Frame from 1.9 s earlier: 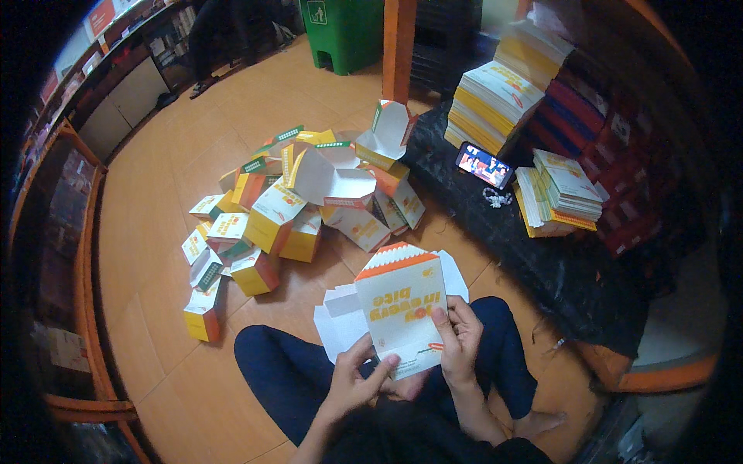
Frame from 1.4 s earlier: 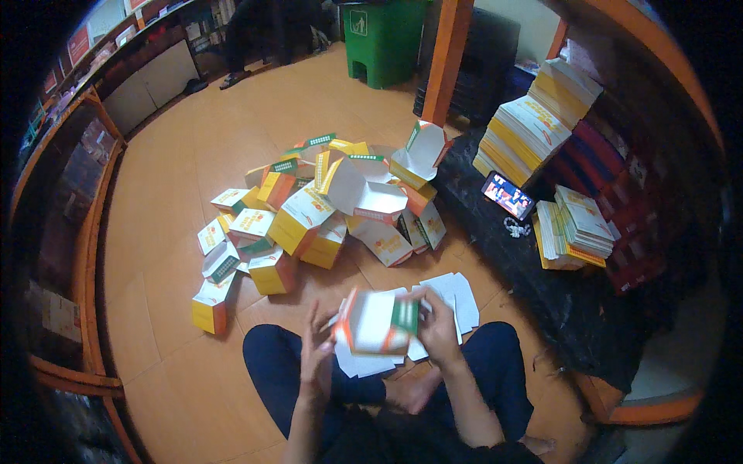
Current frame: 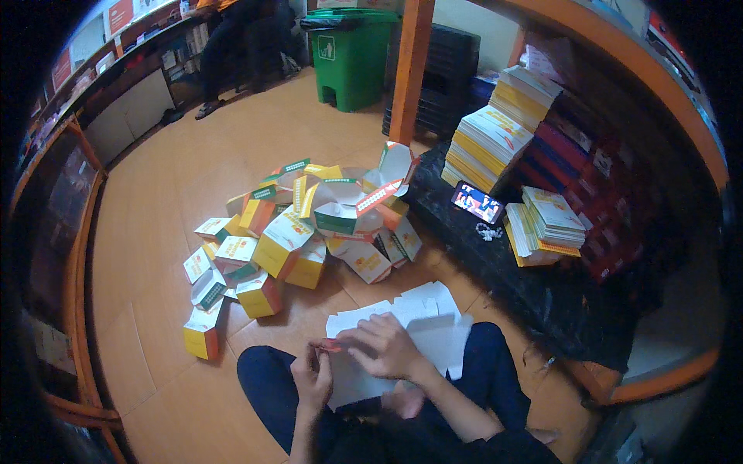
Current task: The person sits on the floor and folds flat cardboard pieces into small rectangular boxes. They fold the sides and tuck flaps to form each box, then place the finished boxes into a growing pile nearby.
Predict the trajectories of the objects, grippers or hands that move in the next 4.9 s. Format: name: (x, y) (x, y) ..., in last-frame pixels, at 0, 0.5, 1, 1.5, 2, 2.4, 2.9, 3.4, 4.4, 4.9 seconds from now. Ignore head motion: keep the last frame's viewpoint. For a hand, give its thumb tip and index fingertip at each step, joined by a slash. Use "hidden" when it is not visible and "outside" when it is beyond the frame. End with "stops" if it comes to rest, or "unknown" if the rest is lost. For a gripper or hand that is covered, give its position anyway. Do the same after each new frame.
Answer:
printed cardboard box blank: (389, 360) (350, 340) (352, 341) (328, 353) (335, 343) (318, 353) (336, 337) (338, 336) (365, 333) (371, 333)
left hand: (324, 351)/(327, 347) (346, 355)/(327, 343) (331, 361)/(322, 351) (320, 357)/(310, 345) (372, 367)/(346, 351) (320, 361)/(299, 345) (342, 360)/(336, 341) (345, 361)/(321, 334) (345, 356)/(342, 345) (343, 362)/(337, 346)
right hand: (352, 349)/(344, 334) (362, 335)/(355, 316) (350, 363)/(352, 353) (341, 373)/(327, 349) (363, 351)/(357, 328) (351, 372)/(339, 349) (352, 357)/(357, 352) (352, 362)/(356, 357) (351, 359)/(356, 354) (360, 365)/(365, 354)

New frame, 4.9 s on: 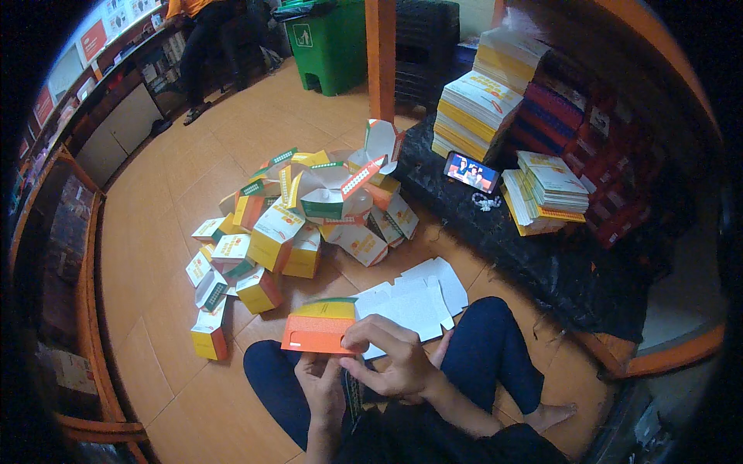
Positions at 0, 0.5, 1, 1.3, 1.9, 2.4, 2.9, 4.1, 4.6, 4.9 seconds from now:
printed cardboard box blank: (323, 331) (327, 334) (297, 330) (291, 346) (283, 339) (259, 357) (316, 359) (364, 362) (362, 370) (351, 368)
left hand: (338, 352)/(331, 336) (348, 356)/(335, 337) (300, 348)/(286, 335) (289, 351)/(272, 339) (343, 370)/(315, 348) (348, 357)/(343, 348) (360, 350)/(364, 346) (343, 344)/(323, 324) (336, 348)/(332, 343) (333, 351)/(330, 346)
right hand: (349, 355)/(353, 344) (352, 360)/(356, 349) (348, 383)/(343, 344) (350, 385)/(340, 337) (358, 344)/(359, 340) (361, 350)/(356, 336) (372, 349)/(366, 339) (373, 347)/(368, 332) (377, 340)/(375, 336) (355, 355)/(352, 348)

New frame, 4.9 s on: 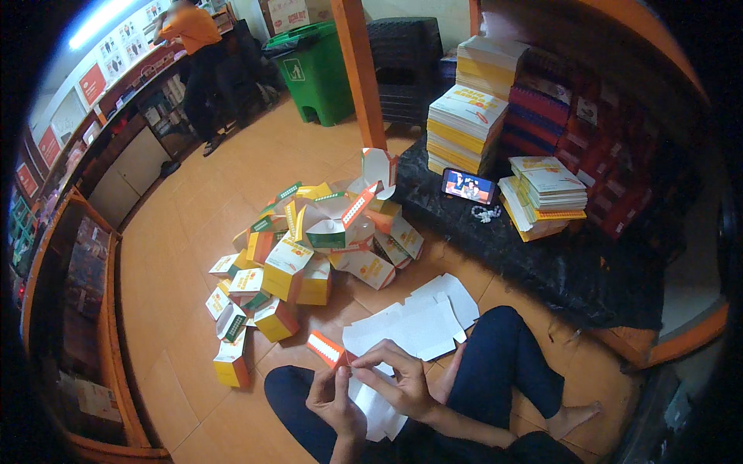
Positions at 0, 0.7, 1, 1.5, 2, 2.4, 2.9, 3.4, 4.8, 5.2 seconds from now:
printed cardboard box blank: (360, 385) (318, 370) (320, 355) (305, 378) (306, 391) (313, 378) (383, 342) (322, 322) (364, 331) (401, 320)
left hand: (343, 370)/(340, 366) (312, 374)/(318, 375) (302, 371)/(297, 359) (335, 376)/(321, 367) (348, 389)/(341, 380) (340, 387)/(338, 379) (390, 410)/(376, 373) (328, 401)/(307, 375) (395, 364)/(387, 344) (422, 334)/(417, 317)
right hand: (361, 372)/(358, 366) (346, 388)/(323, 367) (377, 369)/(366, 350) (366, 367)/(373, 360) (361, 381)/(358, 367) (360, 381)/(351, 365) (378, 354)/(375, 330) (314, 346)/(307, 315) (412, 369)/(415, 359) (448, 334)/(448, 304)

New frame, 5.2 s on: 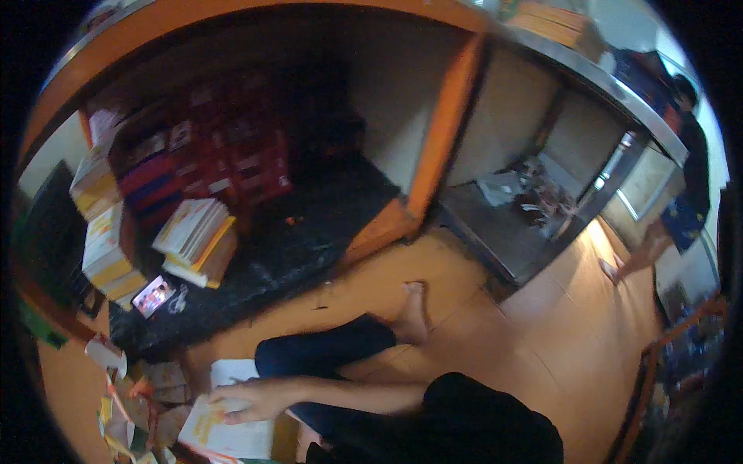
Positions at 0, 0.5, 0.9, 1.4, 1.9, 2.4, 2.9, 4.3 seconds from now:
printed cardboard box blank: (232, 429) (254, 438) outside (236, 463) outside (115, 457) stops
printed cardboard box blank: (236, 377) (236, 377) (236, 377) (236, 377) (236, 377) (236, 377) (236, 446) outside
left hand: (230, 436)/(219, 428) (234, 453)/(220, 446) outside outside outside outside outside outside
right hand: (230, 425)/(210, 405) (238, 436)/(224, 425) outside (228, 450)/(225, 447) outside/(178, 456) outside (248, 450)/(229, 449) outside

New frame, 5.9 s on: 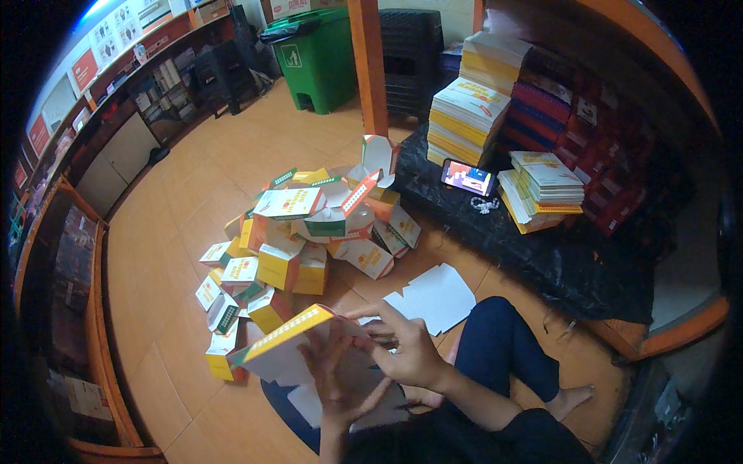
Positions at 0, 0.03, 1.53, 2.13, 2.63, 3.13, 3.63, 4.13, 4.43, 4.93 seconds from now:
printed cardboard box blank: (313, 354) (314, 354) (320, 346) (302, 322) (276, 365) (320, 366) (328, 361) (379, 348) (359, 324) (362, 350)
left hand: (385, 365)/(352, 338) (382, 363)/(352, 340) (338, 358)/(322, 339) (386, 374)/(361, 356) (344, 360)/(338, 357) (346, 361)/(349, 355) (345, 362)/(342, 349) (323, 359)/(338, 336) (338, 357)/(326, 343) (341, 371)/(336, 371)
right hand: (362, 344)/(353, 315) (361, 343)/(355, 317) (346, 362)/(345, 350) (372, 336)/(380, 334) (363, 362)/(347, 344) (363, 363)/(353, 349) (375, 365)/(360, 349) (385, 349)/(383, 337) (370, 365)/(359, 346) (365, 385)/(365, 369)

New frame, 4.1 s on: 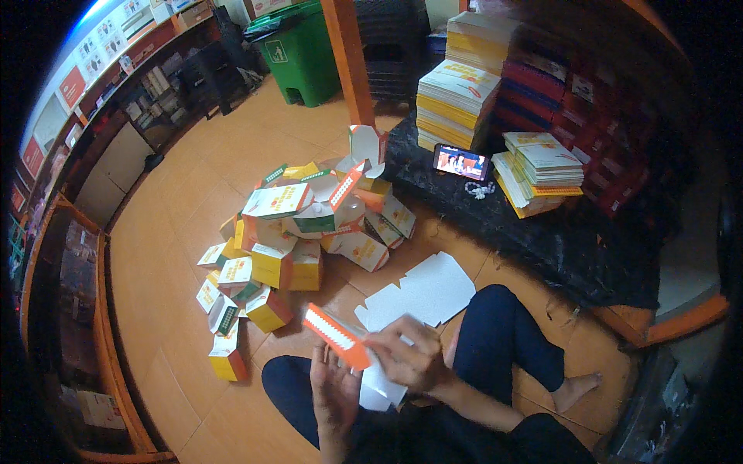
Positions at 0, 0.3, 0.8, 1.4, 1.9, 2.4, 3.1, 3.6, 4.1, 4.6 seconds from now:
printed cardboard box blank: (354, 354) (326, 331) (326, 356) (303, 337) (296, 356) (294, 377) (296, 381) (311, 387) (306, 391) (320, 376)
left hand: (312, 360)/(327, 335) (327, 357)/(315, 343) (332, 370)/(326, 371) (320, 373)/(323, 367) (312, 364)/(296, 348) (326, 368)/(293, 364) (356, 373)/(332, 358) (352, 377)/(333, 362) (339, 377)/(324, 362) (344, 366)/(341, 352)
right hand: (376, 347)/(372, 335) (360, 364)/(346, 346) (353, 386)/(352, 370) (339, 377)/(323, 362) (365, 357)/(353, 342) (356, 375)/(356, 361) (347, 376)/(327, 362) (370, 355)/(346, 322) (363, 366)/(356, 352) (364, 361)/(359, 350)

